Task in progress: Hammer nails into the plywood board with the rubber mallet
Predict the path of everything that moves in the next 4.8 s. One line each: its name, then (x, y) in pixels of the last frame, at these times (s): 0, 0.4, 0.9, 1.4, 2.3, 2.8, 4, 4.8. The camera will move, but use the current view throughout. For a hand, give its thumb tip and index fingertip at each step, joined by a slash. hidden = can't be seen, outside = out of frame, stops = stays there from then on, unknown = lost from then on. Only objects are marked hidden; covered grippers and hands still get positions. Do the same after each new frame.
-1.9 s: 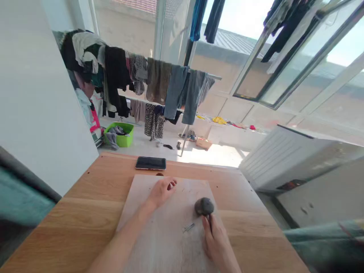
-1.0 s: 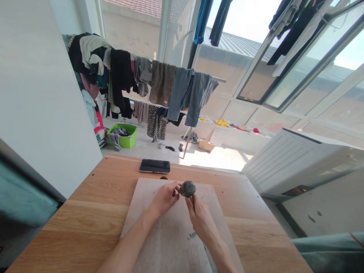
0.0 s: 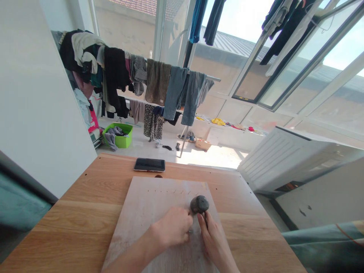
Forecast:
rubber mallet with white handle: (202, 212) (202, 212) (202, 212) (203, 213) (175, 193) (200, 211) stops
left hand: (186, 233)/(188, 232) (164, 193)/(167, 196) (164, 192)/(168, 194) (167, 192)/(168, 192) (165, 192)/(167, 194) (178, 198)/(178, 197) (161, 186)/(165, 188) (160, 191)/(163, 191)
right hand: (200, 215)/(196, 216) (200, 214)/(195, 215) (201, 214)/(195, 215) (200, 214)/(196, 214) (174, 194)/(171, 198) (196, 212)/(194, 216) stops

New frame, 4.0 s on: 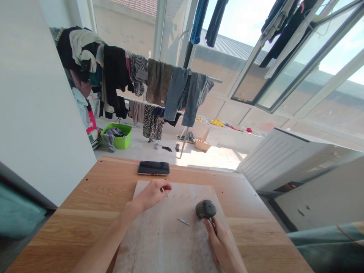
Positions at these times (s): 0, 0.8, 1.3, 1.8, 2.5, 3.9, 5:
rubber mallet with white handle: (209, 217) (209, 217) (193, 205) (195, 210) (198, 217) (198, 217) (176, 201)
left hand: (168, 191)/(171, 193) (166, 196)/(170, 196) (167, 196)/(171, 190) (168, 199)/(172, 188) (175, 219)/(180, 219) (160, 197)/(161, 198) (160, 197)/(161, 197)
right hand: (207, 219)/(202, 220) (206, 221)/(202, 220) (190, 208)/(185, 211) unknown

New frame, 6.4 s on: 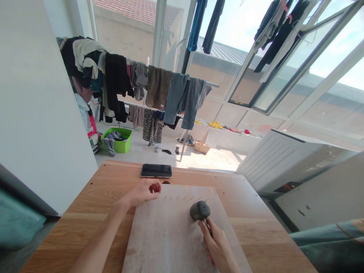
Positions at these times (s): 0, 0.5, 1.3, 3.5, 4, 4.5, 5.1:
rubber mallet with white handle: (203, 218) (203, 218) (183, 206) (189, 239) stops
plywood board: (180, 229) (180, 229) (180, 229) (262, 245) (231, 239) (187, 232) (190, 236)
left hand: (158, 194)/(159, 194) (159, 197)/(159, 195) (156, 199)/(161, 196) outside/(231, 268) outside/(192, 263) unknown
right hand: (201, 220)/(196, 225) (200, 220)/(196, 224) (179, 209)/(178, 218) (316, 270)/(297, 256) (282, 258)/(275, 251) (239, 243)/(231, 232) (207, 167)/(203, 165)

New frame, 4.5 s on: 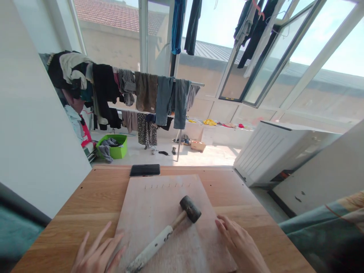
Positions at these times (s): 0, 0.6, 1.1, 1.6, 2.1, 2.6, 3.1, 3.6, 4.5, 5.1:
plywood board: (169, 222) (162, 223) stops
right hand: (220, 228)/(214, 220) (186, 161)/(185, 160) (186, 174)/(185, 166) (189, 178)/(184, 170) (192, 185)/(187, 179) (193, 185)/(187, 180) (194, 184)/(188, 180) (195, 185)/(188, 180) (194, 184)/(189, 177) (195, 184)/(189, 176)

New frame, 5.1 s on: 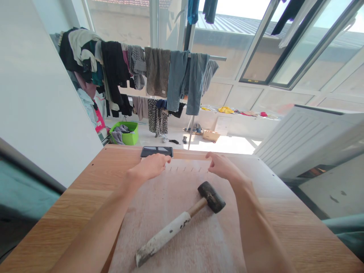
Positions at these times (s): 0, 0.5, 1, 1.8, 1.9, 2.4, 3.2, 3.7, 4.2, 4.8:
left hand: (163, 166)/(169, 164) (164, 165)/(169, 164) (164, 166)/(170, 164) (166, 164)/(171, 164) (166, 164)/(171, 163) (169, 165)/(174, 164) (172, 166)/(172, 170) (174, 165)/(175, 169) (177, 166)/(178, 169) (182, 167)/(184, 170)
right hand: (213, 169)/(205, 160) (213, 169)/(206, 159) (213, 168)/(206, 159) (214, 168)/(205, 159) (214, 168)/(205, 159) (214, 168)/(205, 160) (209, 165)/(201, 156) (206, 167)/(196, 158) (204, 167)/(195, 157) (201, 166)/(192, 157)

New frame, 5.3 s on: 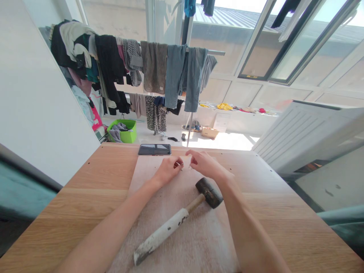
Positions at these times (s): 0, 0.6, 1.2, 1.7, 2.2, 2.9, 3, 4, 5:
left hand: (182, 166)/(183, 166) (182, 164)/(184, 164) (187, 164)/(186, 164) (182, 167)/(183, 166) (175, 165)/(175, 162) (165, 173)/(167, 172) (164, 176)/(168, 174) (175, 165)/(176, 167) (168, 153)/(169, 153)
right hand: (194, 164)/(184, 157) (193, 162)/(188, 166) (188, 161)/(184, 163) (185, 161)/(181, 163) (190, 171)/(186, 170) (180, 171)/(174, 167) (180, 173)/(175, 169) (175, 161)/(176, 158) (173, 163)/(172, 164)

